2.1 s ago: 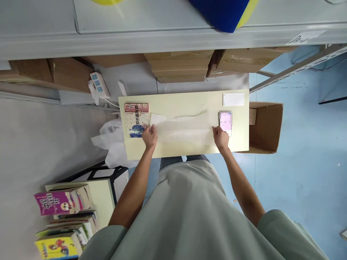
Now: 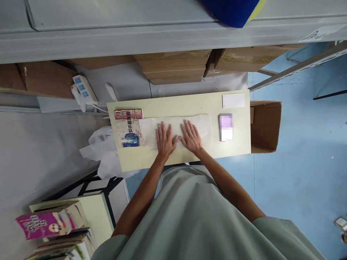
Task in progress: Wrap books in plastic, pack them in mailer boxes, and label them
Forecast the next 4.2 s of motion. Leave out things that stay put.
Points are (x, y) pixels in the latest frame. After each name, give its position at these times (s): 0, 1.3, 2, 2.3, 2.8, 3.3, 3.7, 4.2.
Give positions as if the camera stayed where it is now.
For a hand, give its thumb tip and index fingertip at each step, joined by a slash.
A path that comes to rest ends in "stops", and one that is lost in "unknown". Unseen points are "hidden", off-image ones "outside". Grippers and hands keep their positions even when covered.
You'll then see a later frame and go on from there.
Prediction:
book with red, white and blue cover: (130, 128) (130, 130) (150, 129) (190, 134) (186, 133) (183, 131) stops
translucent white plastic wrapping sheet: (176, 131) (176, 131) (176, 131) (176, 131) (176, 131) (176, 131) (174, 133) (166, 132)
left hand: (176, 136)/(169, 125) (130, 139)/(123, 139) unknown
right hand: (180, 137)/(184, 124) (142, 150)/(145, 134) (173, 132)/(169, 136) (204, 141)/(201, 141) (198, 139)/(198, 141) (210, 136)/(212, 133) (205, 132)/(206, 137) (182, 132)/(184, 136)

